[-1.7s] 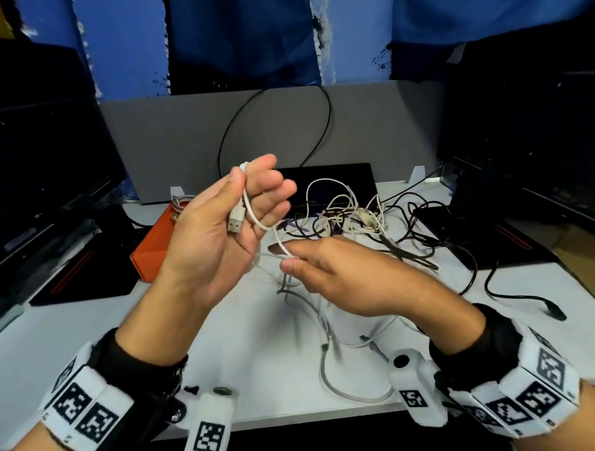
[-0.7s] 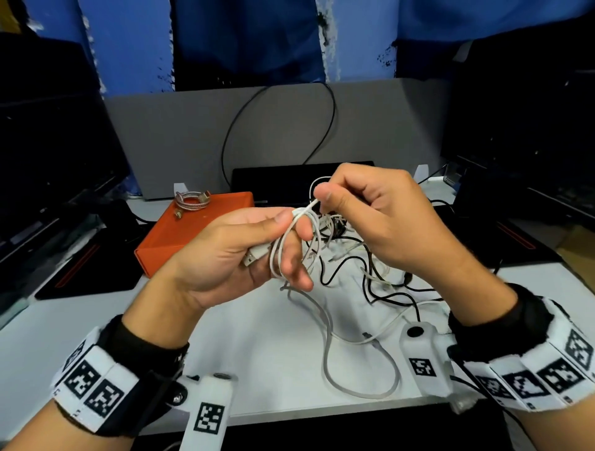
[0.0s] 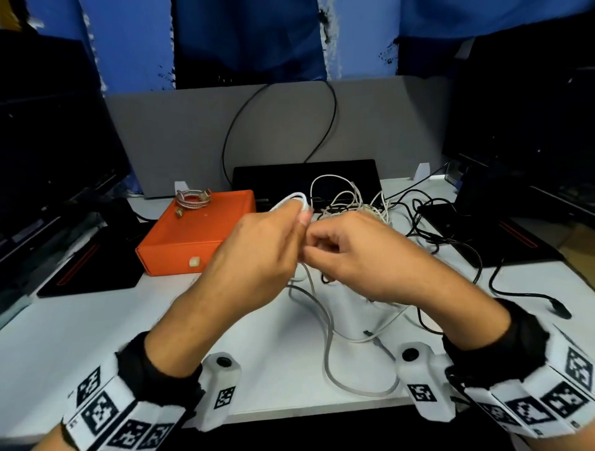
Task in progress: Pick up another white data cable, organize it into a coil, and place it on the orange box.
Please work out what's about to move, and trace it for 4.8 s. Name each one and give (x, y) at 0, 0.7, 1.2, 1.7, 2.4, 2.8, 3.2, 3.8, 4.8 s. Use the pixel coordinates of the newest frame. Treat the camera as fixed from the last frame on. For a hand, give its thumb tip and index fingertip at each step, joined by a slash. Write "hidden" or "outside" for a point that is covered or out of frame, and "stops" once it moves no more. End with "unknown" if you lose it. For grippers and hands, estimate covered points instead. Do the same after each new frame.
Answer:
short white USB cable: (294, 203) (294, 206) (309, 208) (305, 197) (304, 224) (304, 233) (300, 213) (313, 204) (293, 186)
left hand: (308, 218)/(299, 238) (278, 191)/(285, 204) (293, 196)/(307, 205) (300, 210)/(300, 207) (303, 222)/(316, 237) (303, 219)/(304, 237) (285, 199)/(290, 221) (294, 200)/(302, 217) (272, 191)/(289, 194)
right hand: (299, 250)/(323, 267) (316, 191)/(314, 220) (333, 175)/(340, 203) (314, 195)/(325, 224) (314, 200)/(322, 224) (313, 203)/(317, 231) (317, 231)/(312, 228) (333, 188)/(322, 184) (321, 198)/(298, 200)

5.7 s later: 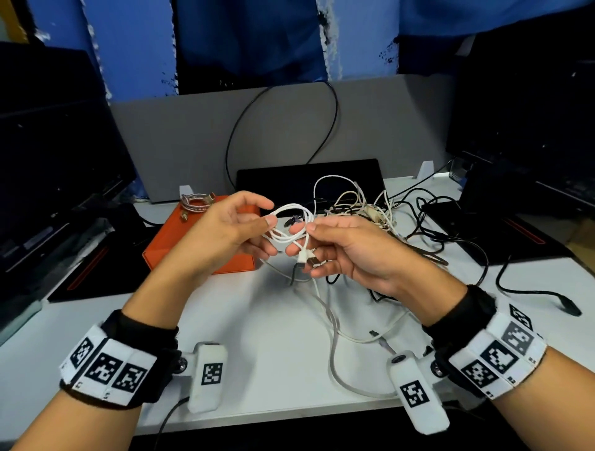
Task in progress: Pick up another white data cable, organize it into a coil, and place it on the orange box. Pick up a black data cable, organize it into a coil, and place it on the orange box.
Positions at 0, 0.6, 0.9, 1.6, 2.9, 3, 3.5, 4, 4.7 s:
short white USB cable: (290, 226) (218, 203) (221, 214) (237, 202) stops
black data cable: hidden hidden hidden hidden (323, 170) (325, 129) (336, 108) (305, 108) (278, 127)
tangle of white and black cables: (363, 212) (363, 212) (363, 212) (363, 212) (353, 215) (351, 206) (355, 212) stops
gray USB cable: (335, 361) (335, 361) (335, 361) (335, 361) (294, 352) (288, 351) (291, 327) stops
left hand: (273, 222)/(273, 212) (201, 199)/(201, 196) (196, 203)/(198, 207) (245, 211)/(243, 203) (315, 203)/(329, 195) (311, 201)/(327, 205) (285, 201)/(301, 180) (292, 161)/(303, 180) (235, 108)/(245, 141)
right hand: (309, 229)/(291, 234) (313, 227)/(303, 239) (321, 224)/(310, 238) (321, 231)/(317, 242) (315, 130)/(311, 139) (350, 68)/(341, 76) (365, 55)/(357, 61) (359, 26)/(347, 43) (301, 173)/(293, 174)

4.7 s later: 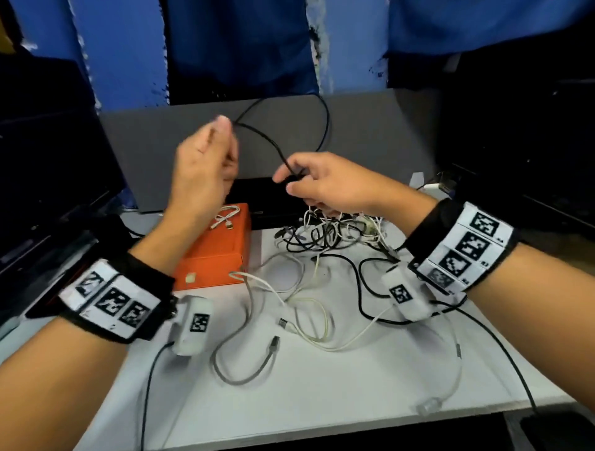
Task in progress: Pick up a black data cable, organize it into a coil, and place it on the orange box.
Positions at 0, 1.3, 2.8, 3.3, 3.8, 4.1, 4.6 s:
black data cable: (267, 141) (282, 303) (291, 224) (272, 213) (258, 262) (276, 258) (272, 263)
left hand: (223, 122)/(232, 155) (228, 171)/(245, 202) (286, 220)/(279, 253) (237, 201)/(245, 242) (240, 202)/(271, 198) (284, 232)/(301, 286) (282, 226)/(282, 257)
right hand: (290, 186)/(283, 187) (384, 347)/(392, 326) (295, 215)/(290, 229) (306, 224)/(309, 241) (270, 292)/(301, 304) (278, 242)/(302, 244) (284, 217)/(306, 247)

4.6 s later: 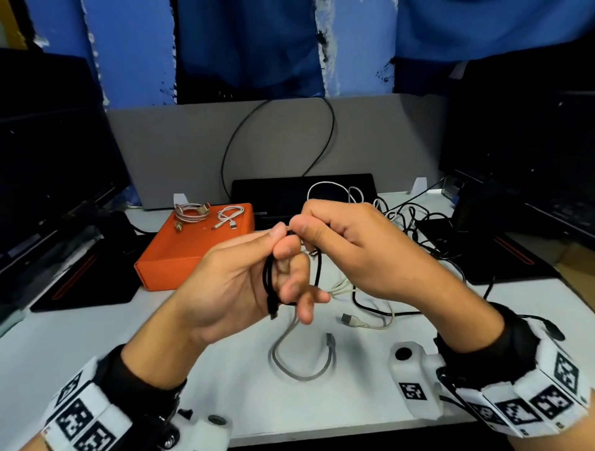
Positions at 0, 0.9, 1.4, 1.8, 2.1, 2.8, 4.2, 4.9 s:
black data cable: (279, 265) (276, 226) (280, 247) (280, 263) (286, 232) (284, 266) (283, 233) (298, 252)
left hand: (290, 230)/(290, 260) (279, 211)/(292, 197) (288, 234)/(303, 252) (292, 223)/(294, 263) (281, 212)/(332, 223) (304, 237)/(296, 287) (285, 225)/(295, 244) (270, 208)/(274, 241)
right hand: (292, 220)/(312, 251) (289, 268)/(304, 281) (299, 213)/(300, 247) (300, 214)/(306, 251) (307, 197)/(300, 235) (291, 255)/(316, 254) (293, 250)/(299, 267) (290, 216)/(276, 246)

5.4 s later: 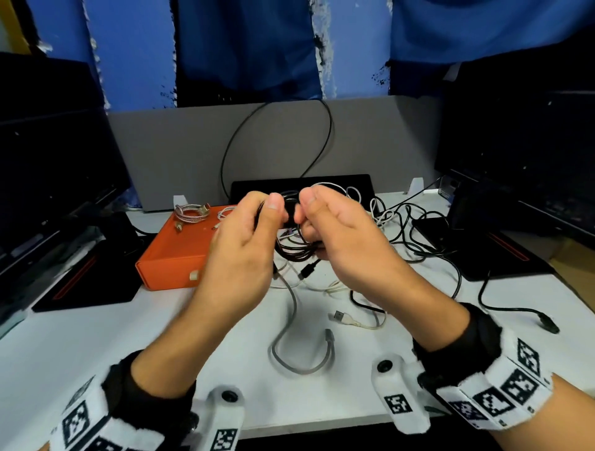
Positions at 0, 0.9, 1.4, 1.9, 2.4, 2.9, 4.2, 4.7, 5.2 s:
black data cable: (292, 231) (293, 229) (299, 224) (299, 224) (288, 241) (309, 225) (291, 217) (281, 210) (285, 210)
left hand: (277, 197)/(286, 226) (283, 212)/(280, 238) (270, 200)/(281, 208) (296, 221)/(281, 232) (277, 236)/(301, 212) (293, 203)/(309, 226) (280, 204)/(279, 223) (267, 203)/(269, 227) (266, 211)/(281, 211)
right hand: (304, 193)/(301, 228) (306, 193)/(313, 230) (309, 193)/(320, 225) (307, 192)/(318, 226) (296, 210)/(301, 241) (318, 186)/(319, 218) (296, 207)/(293, 214) (312, 212)/(290, 216) (315, 206)/(299, 211)

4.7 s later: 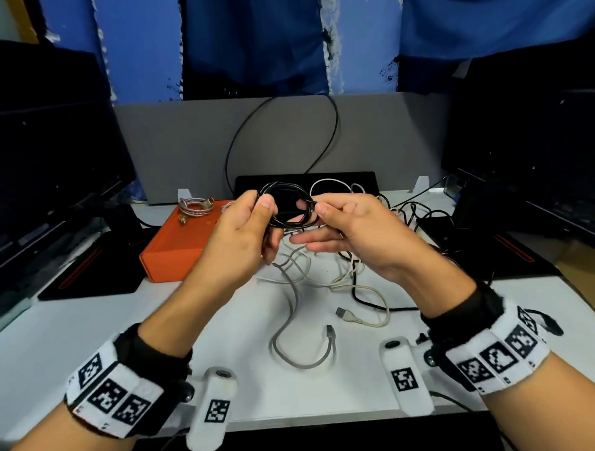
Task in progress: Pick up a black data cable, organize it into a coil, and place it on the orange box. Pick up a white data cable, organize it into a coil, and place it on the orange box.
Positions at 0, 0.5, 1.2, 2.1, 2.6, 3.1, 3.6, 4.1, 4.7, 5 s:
black data cable: (285, 206) (289, 205) (284, 217) (182, 229) (189, 233) (182, 229) stops
tangle of white and black cables: (363, 223) (363, 223) (363, 223) (363, 223) (363, 223) (345, 219) (346, 229) (368, 223) (351, 225) (350, 226)
gray USB cable: (278, 338) (278, 338) (278, 338) (278, 338) (278, 338) (278, 338) (251, 346) (286, 322) (262, 320) (260, 319)
left hand: (271, 197)/(273, 222) (270, 205)/(285, 205) (265, 209)/(274, 195) (166, 212)/(165, 208) (195, 222)/(196, 220) (312, 284)/(315, 257) (321, 238)/(316, 237) (304, 238)/(297, 241) (300, 253)/(289, 257) (301, 254)/(289, 258)
right hand: (316, 208)/(294, 211) (320, 201)/(303, 206) (310, 220)/(303, 220) (292, 258)/(286, 268) (311, 254)/(316, 265) (342, 244)/(331, 229) (342, 227)/(341, 231) (388, 170)/(385, 175) (359, 220)/(369, 226) (360, 222)/(361, 223)

